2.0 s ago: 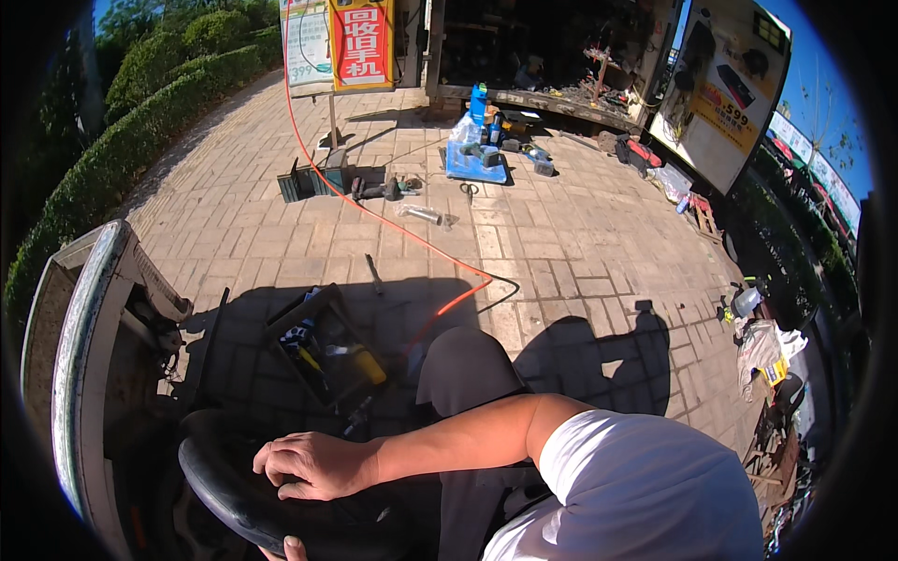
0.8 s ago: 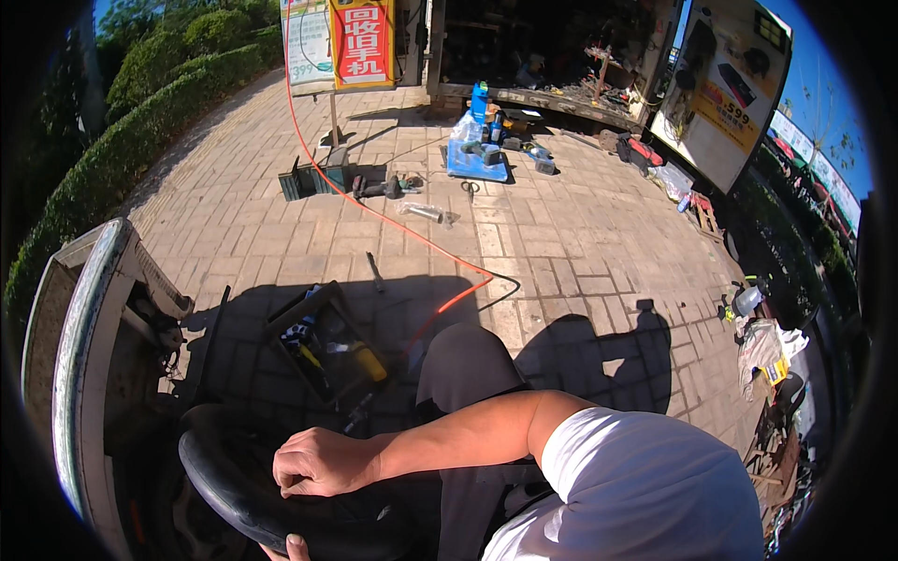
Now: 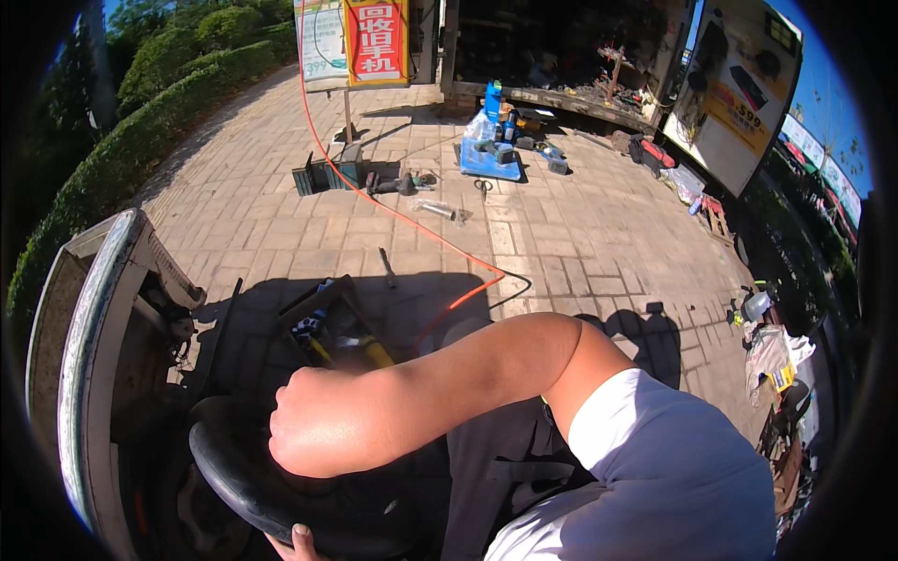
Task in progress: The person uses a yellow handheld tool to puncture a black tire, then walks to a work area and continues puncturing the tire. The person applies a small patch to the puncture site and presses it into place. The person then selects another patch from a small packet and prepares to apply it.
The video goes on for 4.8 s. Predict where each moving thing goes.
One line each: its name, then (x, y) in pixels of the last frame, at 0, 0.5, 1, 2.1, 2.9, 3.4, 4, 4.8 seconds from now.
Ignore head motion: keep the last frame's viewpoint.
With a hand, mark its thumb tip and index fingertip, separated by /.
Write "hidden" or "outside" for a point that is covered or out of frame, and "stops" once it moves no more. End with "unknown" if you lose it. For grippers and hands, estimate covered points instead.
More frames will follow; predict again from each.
black rubber inner tube: (269, 495) (266, 485) (297, 483) (252, 457) stops
foil sheet of round tire patches: hidden hidden hidden hidden hidden hidden (298, 470) (350, 467)
left hand: (301, 522)/(263, 504) (319, 518)/(291, 499) (309, 517)/(278, 499) (207, 483)/(197, 489) (233, 516)/(183, 500) (244, 479)/(220, 468) (299, 480)/(300, 474) (344, 478)/(347, 478)
right hand: (331, 441)/(324, 438) (376, 549)/(361, 533) (354, 462)/(351, 447) (373, 340)/(377, 328) (321, 343)/(316, 336) (318, 374)/(314, 365) (356, 520)/(339, 509) (345, 476)/(343, 473)

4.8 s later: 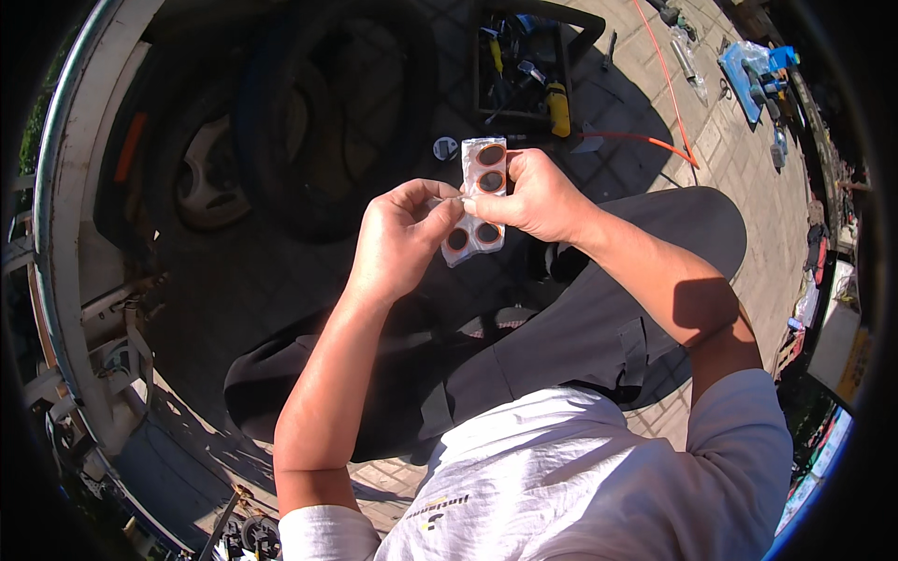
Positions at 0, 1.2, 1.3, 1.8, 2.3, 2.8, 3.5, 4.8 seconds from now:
foil sheet of round tire patches: (478, 199) (453, 169) (450, 177) (454, 177) (507, 66) hidden hidden hidden
round black and orange tire patch: hidden hidden hidden hidden (380, 171) (404, 183) (425, 186) (426, 178)
left hand: (457, 205)/(457, 207) (442, 179)/(442, 178) (453, 195)/(450, 189) (422, 170)/(424, 169) (389, 168)/(385, 161) (411, 186)/(413, 178) (424, 189)/(420, 214) (416, 190)/(420, 192)
right hand: (468, 207)/(465, 200) (456, 202)/(447, 180) (461, 211)/(452, 193) (452, 209)/(450, 206) (494, 77)/(496, 89) (411, 170)/(421, 181) (426, 182)/(430, 185) (429, 174)/(427, 181)

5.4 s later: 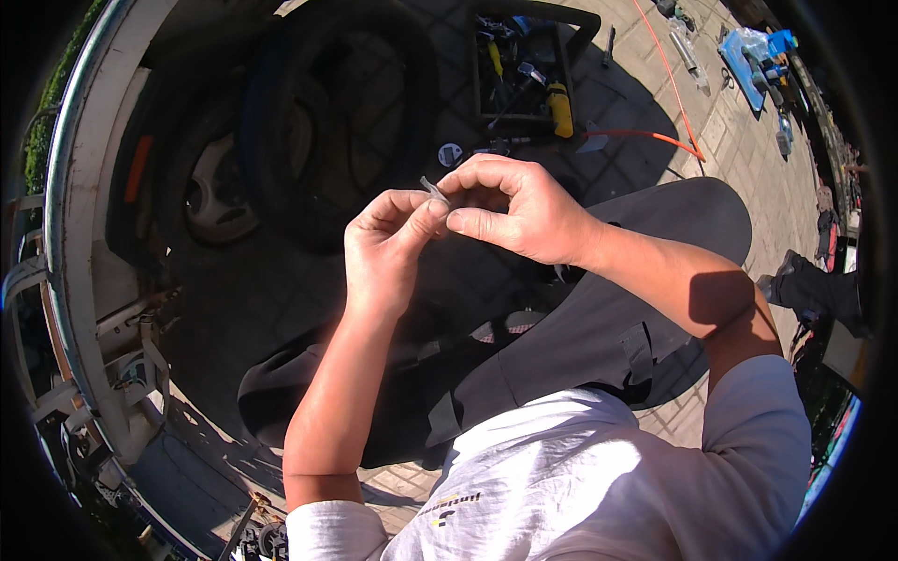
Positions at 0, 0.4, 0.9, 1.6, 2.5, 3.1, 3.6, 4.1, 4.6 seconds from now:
round black and orange tire patch: (436, 192) (442, 197) (442, 197) (443, 209) (446, 201) (457, 180) (523, 97) (522, 98) (529, 81)
small silver foil patch backing: hidden hidden hidden hidden hidden (440, 197) (447, 191) (471, 185) (471, 185)
left hand: (438, 204)/(438, 202) (442, 209)/(445, 205) (449, 210)/(445, 205) (430, 215)/(420, 226) (442, 210)/(439, 204) (431, 195)/(430, 201) (419, 215)/(415, 198) (271, 150)/(221, 146) (349, 142)/(332, 147)
right hand: (452, 217)/(442, 198) (452, 196)/(449, 200) (452, 200)/(450, 202) (483, 168)/(479, 180) (460, 203)/(454, 207) (475, 169)/(468, 175) (550, 90)/(536, 94) (549, 89)/(536, 90) (547, 73)/(529, 75)

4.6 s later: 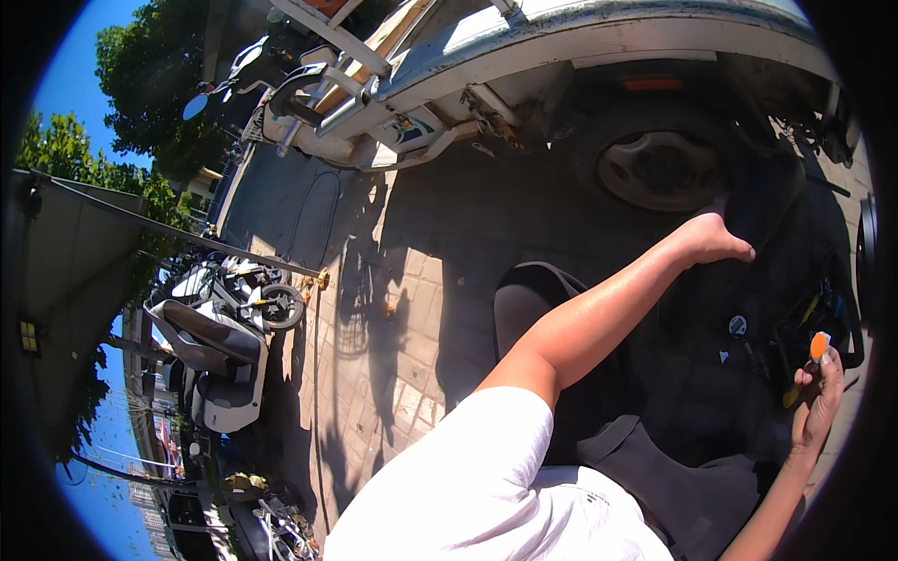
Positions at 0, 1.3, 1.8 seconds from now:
black rubber inner tube: (744, 231) (744, 246) (806, 275)
round black and orange tire patch: (819, 346) (721, 308) (854, 321)
left hand: (747, 255)/(726, 238) (704, 267)/(679, 217) (728, 249)/(726, 200)
right hand: (828, 354)/(822, 343) (730, 314)/(723, 312) unknown

